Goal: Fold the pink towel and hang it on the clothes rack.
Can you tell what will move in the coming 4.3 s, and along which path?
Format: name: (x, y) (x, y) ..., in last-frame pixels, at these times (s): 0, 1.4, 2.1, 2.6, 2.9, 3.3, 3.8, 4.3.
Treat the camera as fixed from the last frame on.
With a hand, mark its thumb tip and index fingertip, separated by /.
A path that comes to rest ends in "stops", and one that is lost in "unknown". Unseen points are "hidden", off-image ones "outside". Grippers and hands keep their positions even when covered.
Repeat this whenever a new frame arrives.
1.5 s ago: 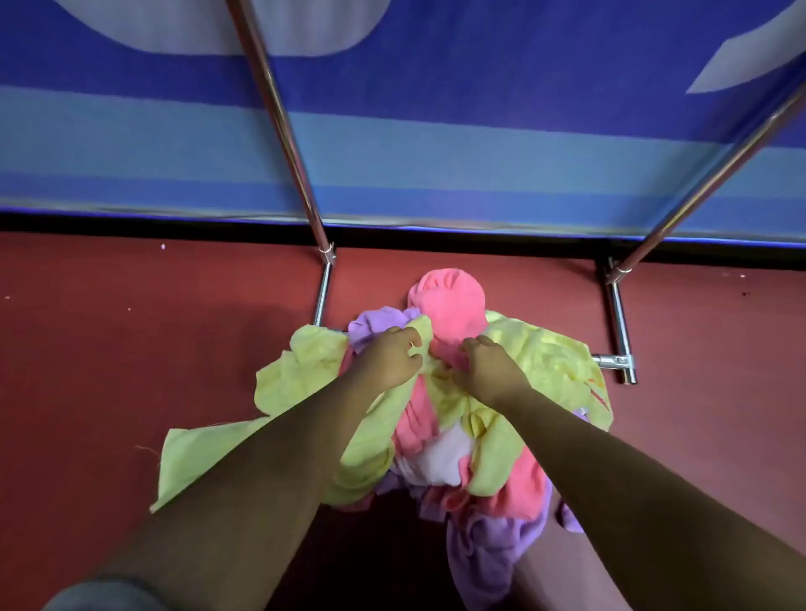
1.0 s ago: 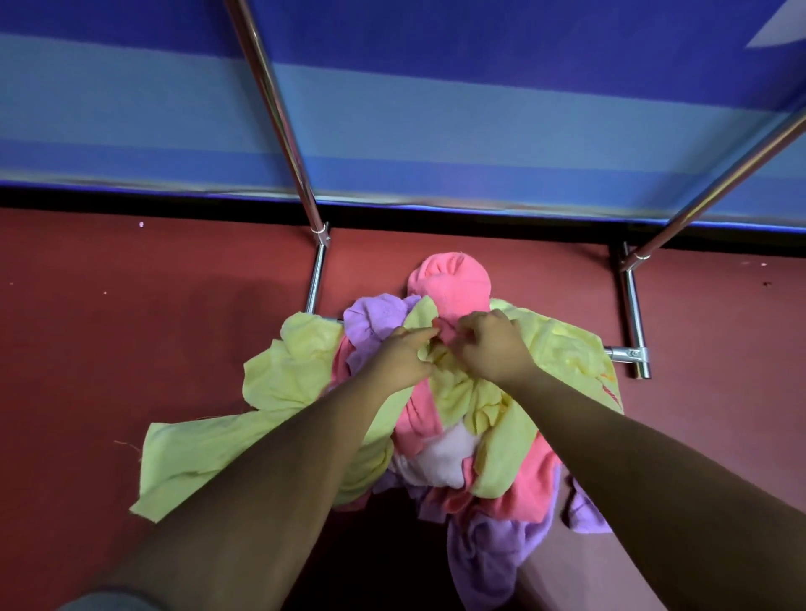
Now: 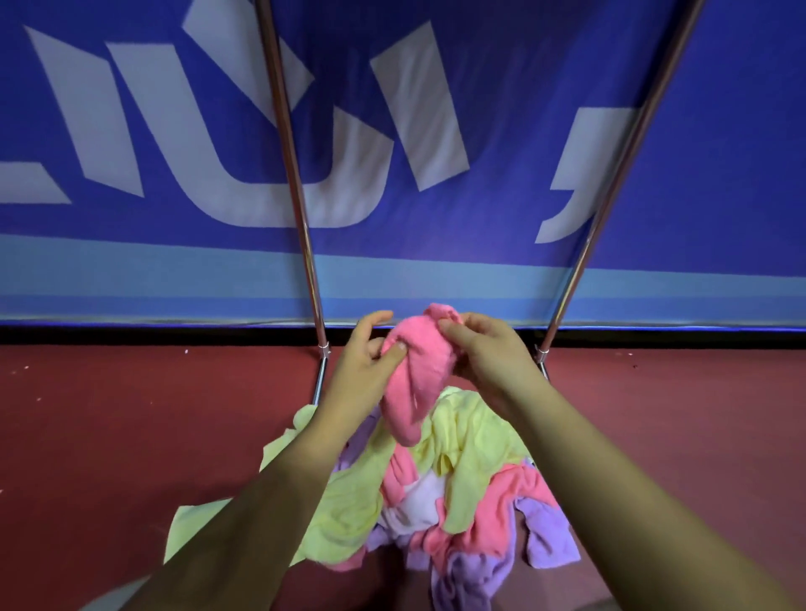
pink towel: (418, 369) (462, 407) (526, 224) (495, 343) (494, 335) (496, 364) (465, 327) (434, 328)
left hand: (400, 346)/(400, 320) (389, 334)/(401, 326) outside (263, 6)/(282, 13) outside/(264, 11) outside outside outside
right hand: (434, 325)/(432, 334) (503, 363)/(510, 366) outside outside outside outside outside outside

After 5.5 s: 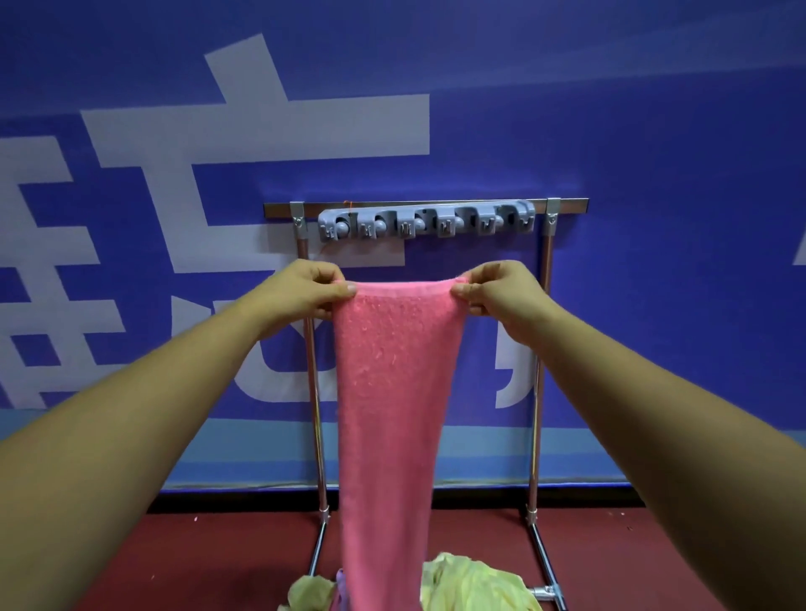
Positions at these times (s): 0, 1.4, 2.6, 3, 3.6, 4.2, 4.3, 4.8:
pink towel: (390, 441) (409, 447) (397, 457) (411, 450) (388, 448) (385, 451) (390, 448) (354, 409)
left hand: (355, 289)/(347, 300) (406, 301)/(411, 298) (384, 313)/(381, 316) (397, 305)/(385, 303) (385, 287)/(384, 281) (395, 399)/(386, 380) (394, 429)/(390, 413) (358, 341)/(363, 341)
right hand: (455, 290)/(457, 292) (429, 295)/(433, 282) (426, 311)/(433, 309) (432, 287)/(439, 285) (406, 285)/(396, 282) (396, 261)/(394, 264) (402, 256)/(399, 258) (452, 383)/(461, 385)

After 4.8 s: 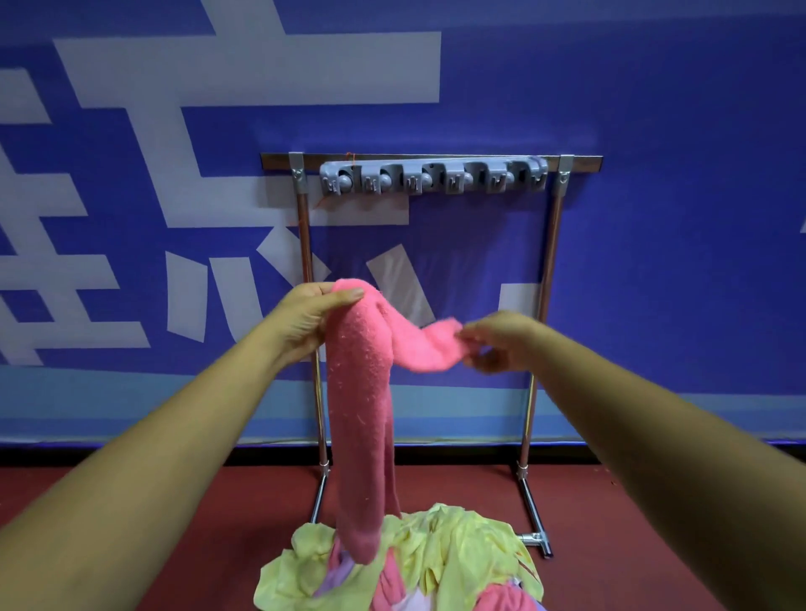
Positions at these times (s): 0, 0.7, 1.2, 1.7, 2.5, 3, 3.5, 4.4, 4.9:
pink towel: (361, 365) (387, 366) (379, 339) (358, 314) (295, 223) (308, 236) (320, 258) (332, 263) (330, 261)
left hand: (368, 297)/(371, 297) (388, 340)/(375, 353) (378, 279)/(395, 283) (343, 292)/(343, 305) (309, 164)/(309, 163) (317, 181)/(309, 178) (312, 206)/(318, 183) (329, 275)/(325, 261) (323, 287)/(325, 282)
right hand: (458, 343)/(468, 345) (406, 284)/(410, 291) (403, 295)/(391, 306) (379, 285)/(377, 289) (329, 165)/(349, 172) (341, 170)/(344, 169) (332, 200)/(333, 196) (344, 260)/(353, 247) (343, 284)/(345, 282)

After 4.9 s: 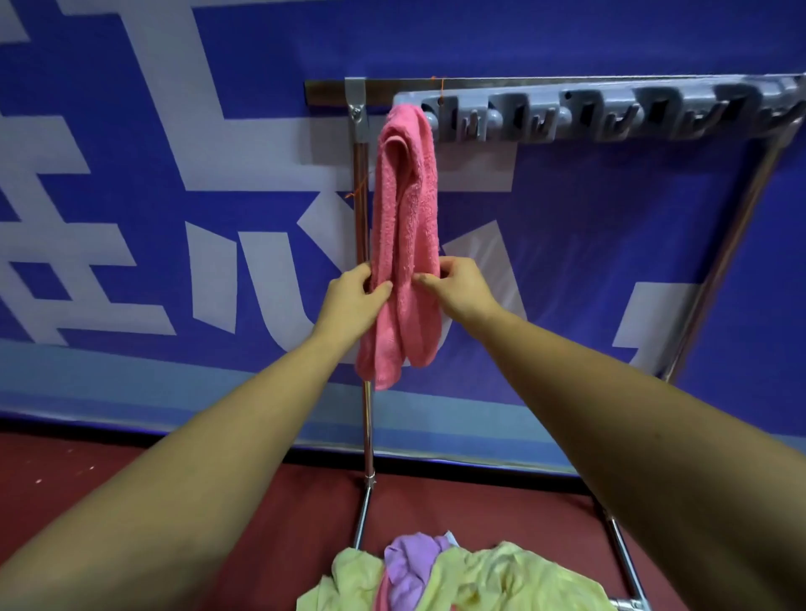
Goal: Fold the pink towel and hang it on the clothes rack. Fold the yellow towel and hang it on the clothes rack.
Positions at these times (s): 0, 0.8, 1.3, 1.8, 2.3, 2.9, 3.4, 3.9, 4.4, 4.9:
pink towel: (403, 246) (434, 364) stops
yellow towel: (442, 582) (442, 582) (442, 582) (429, 604) (425, 588) outside outside outside hidden outside
left hand: (388, 282)/(391, 274) (379, 391)/(375, 375) (405, 533)/(407, 534) (434, 602)/(429, 601) (420, 543)/(422, 542) (471, 538)/(481, 513) (483, 574)/(476, 574) outside (479, 560)/(485, 564) (458, 561)/(439, 576)
right hand: (417, 278)/(418, 275) (434, 405)/(450, 392) (463, 531)/(472, 520) (459, 596)/(460, 587) (465, 541)/(472, 558) (500, 505)/(499, 522) (509, 552)/(505, 561) (544, 532)/(543, 544) outside/(489, 595) (535, 521)/(530, 531)

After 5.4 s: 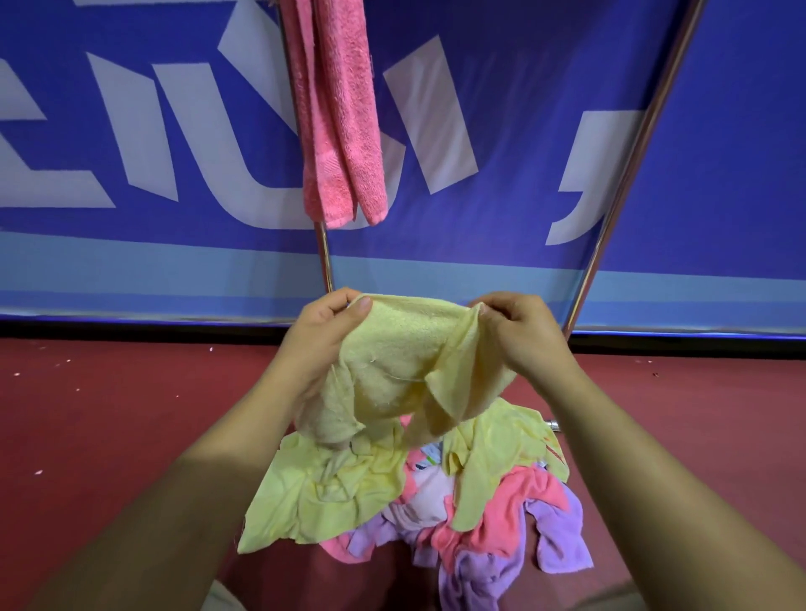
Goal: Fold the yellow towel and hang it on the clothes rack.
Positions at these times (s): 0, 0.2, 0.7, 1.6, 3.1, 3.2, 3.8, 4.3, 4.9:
yellow towel: (403, 365) (404, 387) (428, 395) (406, 405) (406, 415) (408, 414) (413, 379) (427, 335) (454, 178)
left hand: (373, 297)/(371, 315) (369, 307)/(362, 320) (400, 336)/(387, 344) (414, 341)/(416, 348) (401, 332)/(397, 336) (402, 332)/(398, 335) (365, 329)/(356, 341) (362, 214)/(363, 209) outside
right hand: (483, 303)/(463, 310) (479, 292)/(460, 298) (469, 306)/(463, 321) (421, 330)/(425, 344) (403, 341)/(408, 341) (405, 346)/(409, 344) (461, 307)/(461, 307) (498, 204)/(505, 209) outside

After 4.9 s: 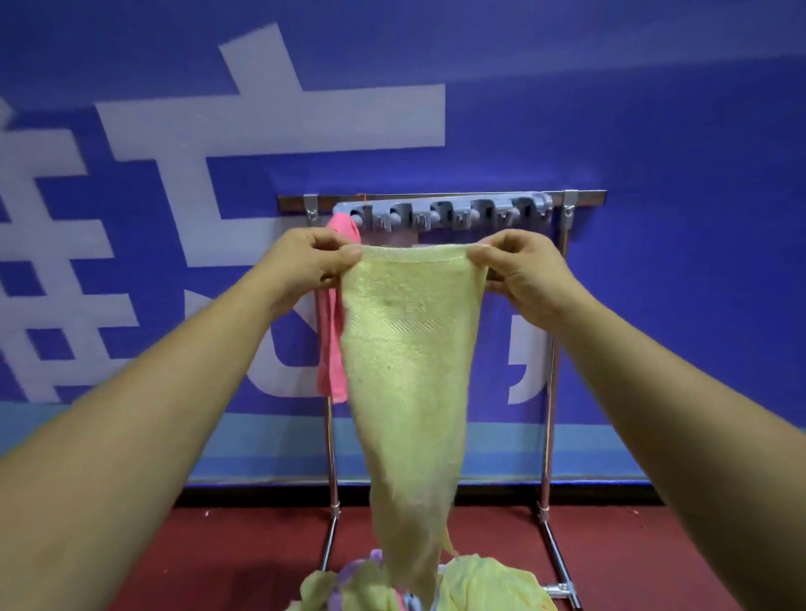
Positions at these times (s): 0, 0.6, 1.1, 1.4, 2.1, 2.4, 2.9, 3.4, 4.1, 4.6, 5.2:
yellow towel: (411, 403) (431, 426) (441, 438) (429, 441) (419, 441) (421, 444) (414, 443) (428, 453) (422, 443) (437, 443) (377, 414)
left hand: (362, 255)/(362, 254) (378, 261)/(381, 258) (406, 284)/(429, 279) (429, 282)/(441, 281) (428, 271)/(423, 268) (429, 293)/(406, 307) (413, 288)/(395, 299) (428, 289)/(424, 288) (426, 303)/(420, 282) (433, 465)/(433, 456) (393, 359)/(400, 351)
right hand: (468, 254)/(475, 255) (488, 252)/(487, 247) (485, 254)/(484, 257) (469, 266)/(468, 270) (433, 260)/(430, 265) (439, 273)/(441, 278) (450, 274)/(452, 278) (450, 278)/(447, 272) (435, 285)/(441, 282) (445, 254)/(450, 258) (493, 397)/(504, 394)

